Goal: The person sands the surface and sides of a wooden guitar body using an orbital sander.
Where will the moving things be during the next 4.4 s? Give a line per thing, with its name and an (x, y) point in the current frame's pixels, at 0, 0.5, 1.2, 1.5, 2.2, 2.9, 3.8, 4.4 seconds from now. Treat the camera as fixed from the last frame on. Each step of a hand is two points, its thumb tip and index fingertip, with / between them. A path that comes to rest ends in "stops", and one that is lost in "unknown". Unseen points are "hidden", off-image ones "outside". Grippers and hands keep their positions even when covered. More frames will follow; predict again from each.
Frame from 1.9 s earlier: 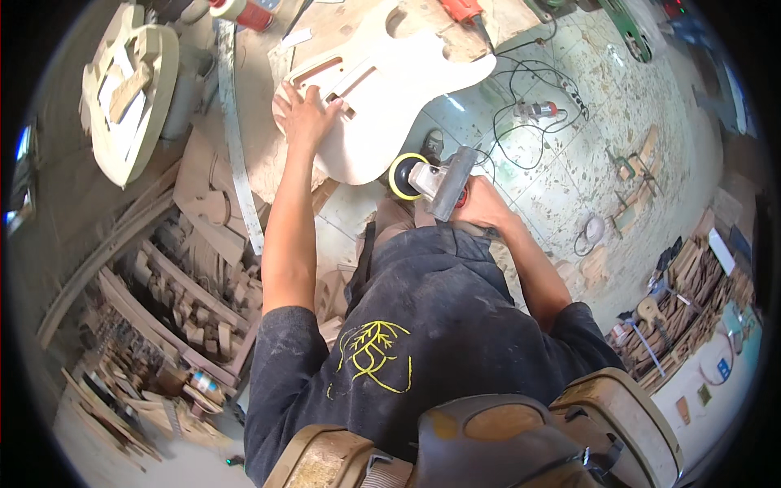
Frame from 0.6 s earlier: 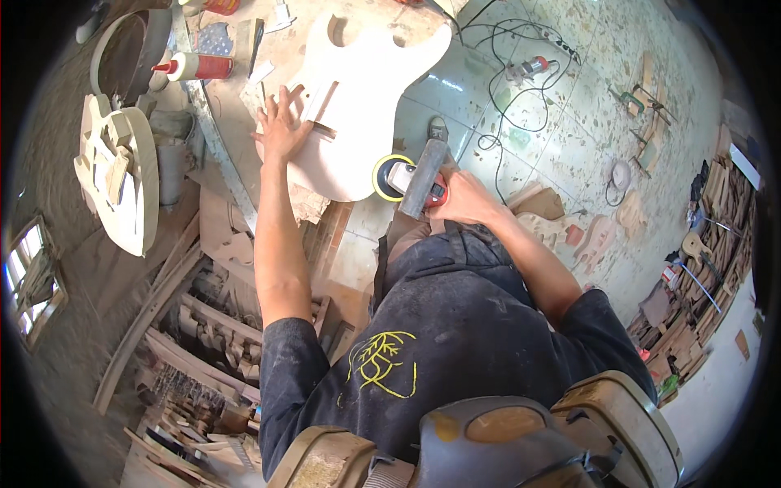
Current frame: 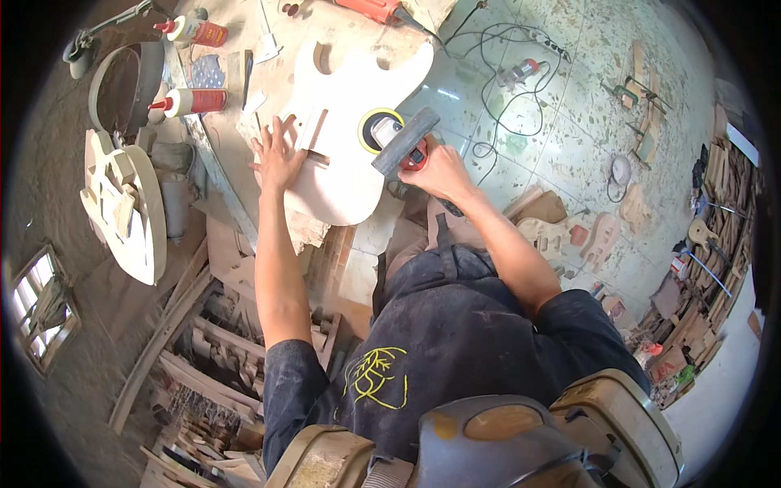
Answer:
pale wooden guitar body with routed cavities: (340, 132) (341, 132) (342, 130) (341, 131) (347, 129) (341, 129) (275, 106) (265, 83)
red orbital sander with yellow pad: (400, 142) (443, 114) (450, 98) (414, 111) (429, 169) (471, 159) (509, 154) (509, 151)
left hand: (303, 153)/(275, 116) (303, 153)/(277, 116) (307, 151)/(280, 115) (308, 150)/(281, 115) (310, 147)/(283, 112) (328, 159)/(304, 132) (261, 202)/(241, 154) (261, 89)/(261, 90)
right hand: (406, 171)/(422, 148) (430, 135)/(451, 123) (447, 122)/(467, 104) (424, 137)/(438, 109) (451, 186)/(446, 159) (471, 194)/(476, 167) (501, 177)/(503, 163) (501, 174)/(503, 156)

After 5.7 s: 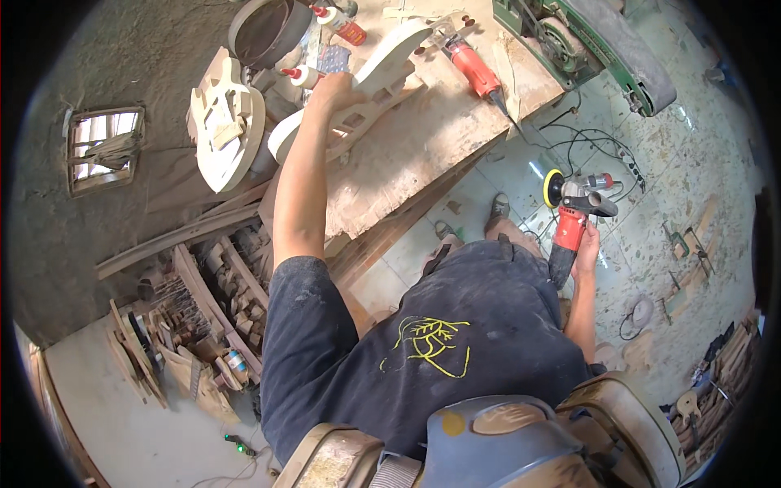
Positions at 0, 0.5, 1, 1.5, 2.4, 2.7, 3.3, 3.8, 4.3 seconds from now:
pale wooden guitar body with routed cavities: (355, 98) (335, 101) (398, 156) (405, 156) (390, 151) (384, 161) (390, 166) stops
red orbital sander with yellow pad: (571, 217) (577, 224) (581, 242) (564, 300) (567, 324) (586, 325) (606, 318) (625, 328) (640, 278)
left hand: (365, 101)/(348, 88) (333, 108)/(323, 97) (358, 148)/(363, 145) (364, 161)/(381, 155) (352, 169)/(361, 174) (357, 185)/(357, 191) (477, 195)/(471, 204) (525, 190)/(518, 193) (513, 314)/(498, 314)
right hand: (587, 221)/(571, 212) (593, 225)/(578, 217) (586, 238)/(576, 238) (567, 302)/(559, 297) (575, 327)/(569, 320) (589, 325)/(582, 321) (612, 319)/(608, 316) (632, 324)/(629, 324) (638, 279)/(643, 281)

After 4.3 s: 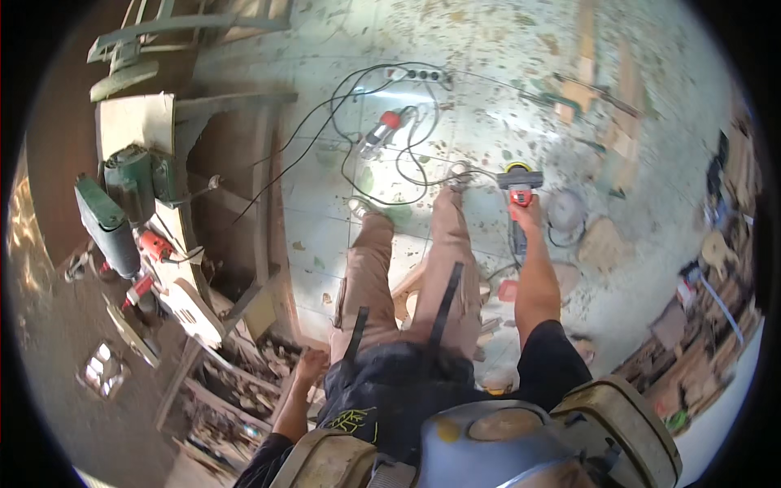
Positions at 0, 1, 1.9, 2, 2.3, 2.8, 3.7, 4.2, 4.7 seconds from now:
pale wooden guitar body with routed cavities: (189, 307) (189, 307) (189, 307) (189, 307) (189, 307) (192, 310) (184, 345) (189, 359) (191, 373)
red orbital sander with yellow pad: (520, 193) (494, 143) hidden hidden hidden hidden (488, 152) stops
left hand: (324, 351)/(323, 351) (350, 353)/(349, 350) (277, 320)/(285, 318) (244, 322)/(251, 315) (245, 331)/(255, 320) (224, 318)/(233, 311) (179, 335)/(183, 316) (164, 340)/(159, 321) (162, 340)/(158, 323)
right hand: (507, 204)/(522, 197) (500, 162)/(506, 159) (326, 253)/(332, 247) (282, 263)/(290, 256) (217, 284)/(230, 272) (208, 283)/(224, 273) (199, 325)/(202, 306) (251, 339)/(248, 321) (278, 352)/(256, 351)

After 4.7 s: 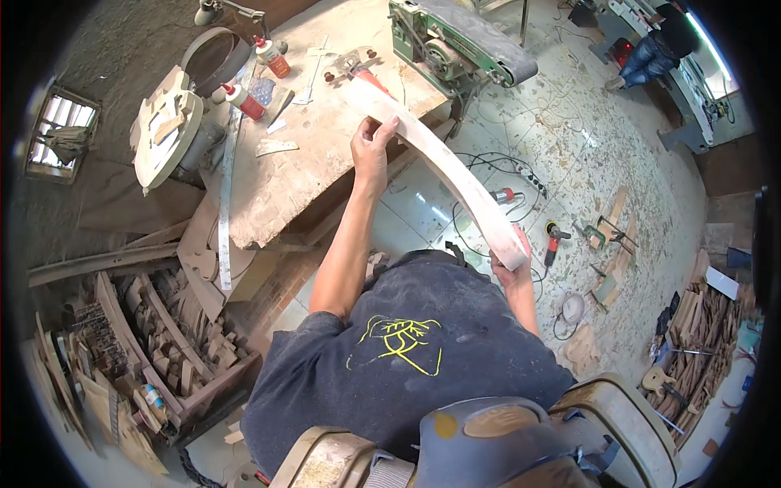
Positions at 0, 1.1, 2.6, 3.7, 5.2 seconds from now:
pale wooden guitar body with routed cavities: (449, 168) (452, 111) (450, 100) (395, 154) (378, 180)
left hand: (396, 121)/(390, 112) (374, 95)/(404, 92) (365, 76)/(377, 66) (340, 80)/(356, 65) (336, 100)/(357, 98)
right hand: (522, 229)/(500, 218) (516, 135)/(505, 139) (543, 149)/(531, 137) (458, 229)/(462, 220) (450, 261)/(453, 256)

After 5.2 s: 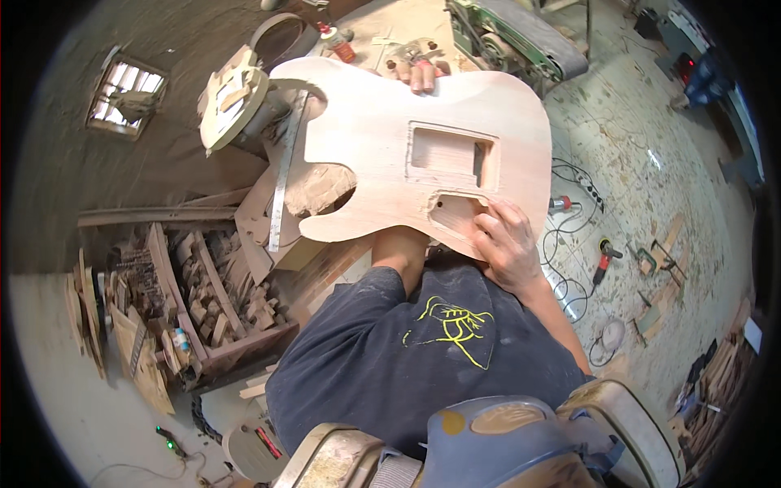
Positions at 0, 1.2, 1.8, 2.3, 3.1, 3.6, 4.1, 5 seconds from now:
pale wooden guitar body with routed cavities: (415, 152) (375, 174) (376, 143) (373, 144) stops
left hand: (387, 81)/(405, 80) (354, 189)/(367, 181) (377, 172)/(381, 171) (382, 205)/(374, 207) (409, 163)/(393, 141) (439, 233)/(433, 206) (418, 217)/(403, 186) (464, 289)/(455, 269)
right hand: (481, 245)/(484, 240) (438, 128)/(421, 116) (446, 157)/(449, 160) (440, 156)/(450, 159) (505, 311)/(510, 313) (547, 304)/(547, 305) (557, 342)/(556, 343) (600, 344)/(596, 349)

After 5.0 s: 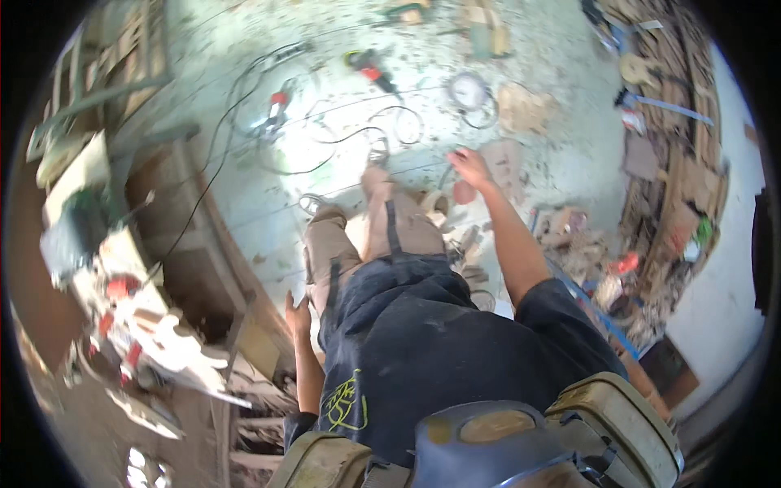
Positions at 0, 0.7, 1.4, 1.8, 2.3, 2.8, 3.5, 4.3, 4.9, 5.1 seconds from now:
red orbital sander with yellow pad: (371, 72) (371, 72) (373, 69) (394, 78) (357, 143) (271, 282) (207, 364) (209, 355) (187, 360) (189, 359)
left hand: (303, 299)/(286, 292) (302, 273)/(289, 266) (362, 229)/(329, 228) (367, 229)/(340, 230) (360, 216)/(344, 214) (279, 298)/(260, 310) (221, 378)/(208, 386) (213, 384)/(204, 382) (194, 367)/(182, 366) (197, 367)/(184, 365)
right hand: (443, 156)/(448, 157) (435, 156)/(443, 160) (374, 84)/(382, 69) (393, 102)/(395, 88) (380, 153)/(370, 131) (274, 260)/(273, 252) (211, 356)/(212, 337) (227, 361)/(216, 336) (212, 351)/(203, 327) (217, 348)/(207, 324)

